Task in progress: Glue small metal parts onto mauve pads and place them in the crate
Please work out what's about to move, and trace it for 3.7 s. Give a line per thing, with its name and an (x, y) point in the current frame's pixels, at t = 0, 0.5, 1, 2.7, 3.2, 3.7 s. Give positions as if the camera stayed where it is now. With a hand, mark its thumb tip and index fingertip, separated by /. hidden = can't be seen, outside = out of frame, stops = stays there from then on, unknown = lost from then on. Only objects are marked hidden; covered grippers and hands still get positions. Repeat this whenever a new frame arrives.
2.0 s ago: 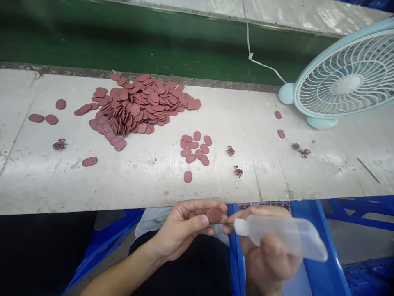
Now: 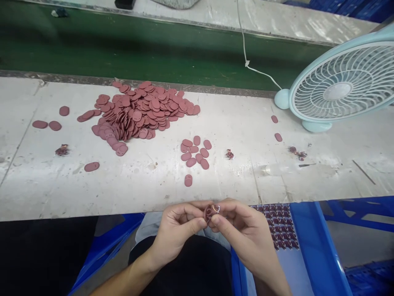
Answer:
mauve oval pad: (209, 213) (211, 211) (212, 210) (241, 264) (246, 264) hidden
mauve oval pad: (188, 180) (188, 180) (188, 180) hidden hidden (215, 207)
small metal clasp: (214, 210) (215, 208) (216, 208) (246, 263) (251, 264) hidden
right hand: (213, 219)/(211, 212) (214, 218)/(213, 211) (214, 217)/(215, 210) (240, 263)/(239, 263) (247, 262)/(246, 264) (316, 189)/(282, 178)

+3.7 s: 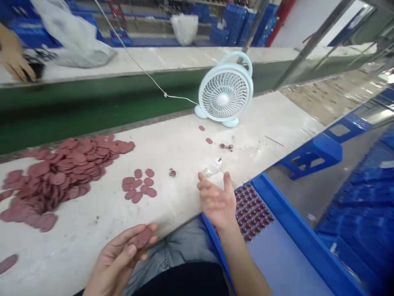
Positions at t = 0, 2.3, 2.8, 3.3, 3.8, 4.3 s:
translucent glue bottle: (212, 169) (188, 228) (192, 178) (175, 183) stops
mauve oval pad: (142, 238) (142, 249) (132, 248) (126, 247) (131, 247) (130, 248)
small metal clasp: (172, 173) (172, 173) (172, 173) (171, 177) (156, 236) (155, 237)
left hand: (139, 239)/(142, 227) (144, 251)/(152, 233) (132, 252)/(140, 232) (125, 251)/(132, 232) (134, 254)/(137, 235) (135, 253)/(135, 257)
right hand: (229, 175)/(206, 178) (189, 219)/(181, 213) (212, 173)/(207, 167) (162, 182)/(165, 179) (141, 250)/(136, 245) (139, 251)/(138, 246)

